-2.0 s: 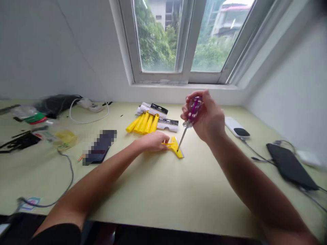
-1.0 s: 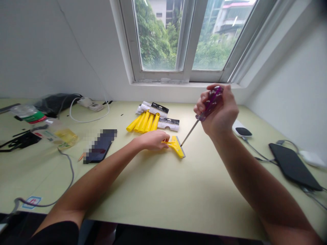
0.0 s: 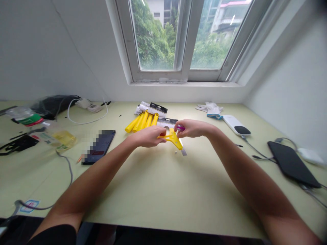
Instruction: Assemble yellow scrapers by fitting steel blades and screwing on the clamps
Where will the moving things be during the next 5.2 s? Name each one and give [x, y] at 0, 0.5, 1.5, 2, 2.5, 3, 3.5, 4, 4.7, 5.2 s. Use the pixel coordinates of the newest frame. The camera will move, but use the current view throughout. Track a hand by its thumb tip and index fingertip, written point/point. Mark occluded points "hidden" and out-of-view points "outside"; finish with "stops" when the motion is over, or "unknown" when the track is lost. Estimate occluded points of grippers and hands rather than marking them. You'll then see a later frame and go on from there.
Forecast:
purple-handled screwdriver: [181, 128] [179, 127] [192, 130] [203, 116] [241, 100] [225, 121] [212, 127] [197, 134] [190, 144] [205, 136]
yellow scraper body: [169, 137] [169, 137] [170, 132] [169, 136] [168, 135] [168, 136] [168, 135] [164, 130] [163, 128] [162, 127]
steel blade: [183, 148] [183, 148] [183, 148] [183, 148] [183, 148] [183, 148] [183, 148] [183, 148] [180, 146] [201, 142]
left hand: [167, 141]/[162, 139] [166, 140]/[162, 139] [167, 136]/[163, 135] [166, 139]/[164, 137] [165, 140]/[164, 137] [164, 138]/[163, 136] [164, 138]/[163, 135] [161, 134]/[159, 132] [160, 132]/[159, 130] [159, 131]/[158, 128]
right hand: [179, 137]/[175, 133] [175, 137]/[172, 131] [180, 132]/[181, 136] [187, 101]/[197, 107] [244, 74]/[253, 82] [217, 121]/[217, 121] [215, 119]/[217, 117] [195, 137]/[195, 139] [187, 147]/[180, 147] [199, 140]/[195, 139]

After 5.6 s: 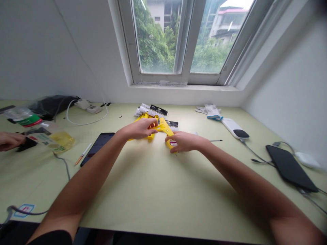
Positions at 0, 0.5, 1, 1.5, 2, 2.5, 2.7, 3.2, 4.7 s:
purple-handled screwdriver: [197, 141] [194, 140] [197, 139] [192, 130] [202, 127] [193, 128] [187, 127] [189, 131] [186, 131]
yellow scraper body: [161, 127] [160, 127] [160, 125] [160, 126] [161, 127] [164, 131] [169, 134] [171, 137] [171, 137]
yellow clamp plate: [170, 145] [169, 145] [179, 146] [190, 140] [189, 139] [188, 137] [190, 140] stops
left hand: [158, 131]/[157, 129] [158, 131]/[157, 129] [157, 129]/[155, 127] [158, 131]/[156, 128] [158, 131]/[157, 129] [161, 135]/[160, 133] [165, 139]/[164, 136] [169, 142]/[168, 138] [166, 143]/[171, 136]
right hand: [172, 152]/[166, 144] [169, 151]/[165, 142] [176, 144]/[172, 138] [188, 138]/[190, 134] [197, 134]/[201, 131] [187, 133]/[191, 133] [178, 133]/[177, 132] [178, 137]/[178, 137] [183, 137]/[178, 136]

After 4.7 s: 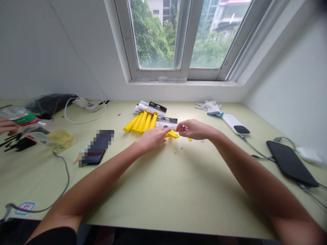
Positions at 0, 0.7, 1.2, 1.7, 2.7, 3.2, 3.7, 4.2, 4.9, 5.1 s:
purple-handled screwdriver: [185, 128] [181, 131] [190, 121] [183, 126] [220, 126] [210, 123] [205, 140] [199, 143] [199, 138] [197, 136]
yellow scraper body: [170, 134] [170, 135] [162, 127] [169, 121] [216, 132] stops
yellow scraper with blade: [153, 120] [153, 120] hidden hidden [153, 117] [149, 114] [147, 121] stops
bunch of packaged yellow scrapers: [141, 118] [141, 118] [141, 118] [141, 118] [139, 116] [134, 116] stops
left hand: [165, 140]/[170, 133] [167, 143]/[170, 135] [167, 119]/[165, 114] [167, 117]/[165, 117] [155, 128]/[156, 122] [159, 129]/[160, 123] [167, 143]/[169, 146] [169, 138]/[174, 132] [167, 139]/[168, 142] [168, 139]/[169, 141]
right hand: [182, 134]/[178, 133] [177, 137]/[178, 137] [181, 126]/[180, 124] [178, 130]/[179, 130] [216, 136]/[220, 132] [205, 133]/[208, 131] [184, 147]/[184, 147] [179, 150]/[182, 151] [176, 139]/[177, 142] [173, 137]/[174, 139]

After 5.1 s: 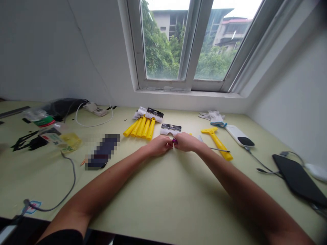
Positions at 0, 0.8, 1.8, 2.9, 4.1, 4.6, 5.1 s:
purple-handled screwdriver: [200, 146] [220, 133] [212, 146] [216, 132] [218, 136] [239, 128] [272, 117]
yellow scraper with blade: [151, 127] [151, 127] [154, 123] [174, 126] [181, 143] [196, 122] [225, 97]
black and white cardboard sleeve: [154, 115] [154, 115] [156, 117] [188, 122] [189, 144] [187, 143] [183, 140]
left hand: [172, 147]/[172, 149] [174, 140]/[174, 135] [154, 131]/[152, 128] [174, 135]/[171, 128] [178, 144]/[179, 144] [176, 153]/[177, 152] [173, 141]/[170, 146]
right hand: [177, 145]/[177, 147] [216, 140]/[217, 136] [182, 147]/[187, 147] [197, 121]/[194, 118] [193, 125]/[196, 128] [214, 110]/[216, 112] [255, 92]/[257, 89]

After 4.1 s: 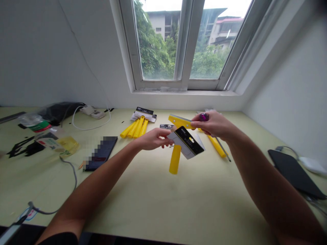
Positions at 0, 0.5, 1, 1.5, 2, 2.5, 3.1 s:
purple-handled screwdriver: [214, 133] [233, 125] [263, 113] [256, 114] stops
yellow scraper with blade: [178, 142] [192, 121] [219, 95] [216, 99] [212, 101] stops
black and white cardboard sleeve: [186, 142] [184, 142] [180, 139] [169, 134] [169, 134] [169, 137] [177, 120]
left hand: [174, 143]/[176, 143] [173, 152]/[175, 151] [170, 140]/[167, 145] [161, 133]/[160, 134] [165, 134]/[164, 122] [163, 143]/[167, 131] [171, 127]/[173, 114]
right hand: [189, 124]/[192, 127] [209, 108]/[211, 110] [246, 89]/[248, 86] [242, 92]/[243, 89] [236, 94]/[237, 91] [238, 94]/[238, 91] [239, 93]/[239, 91]

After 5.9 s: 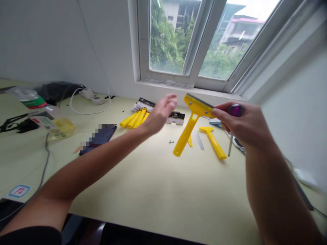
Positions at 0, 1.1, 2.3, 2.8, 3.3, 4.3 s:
purple-handled screwdriver: [233, 128] [207, 133] [204, 132] [201, 133] [200, 125] [193, 125]
yellow scraper with blade: [191, 125] [169, 161] stops
right hand: [213, 111]/[213, 111] [213, 112]/[222, 124] [220, 105]/[222, 111] [209, 127]/[206, 121] [207, 111]/[208, 109] [209, 95]/[198, 105]

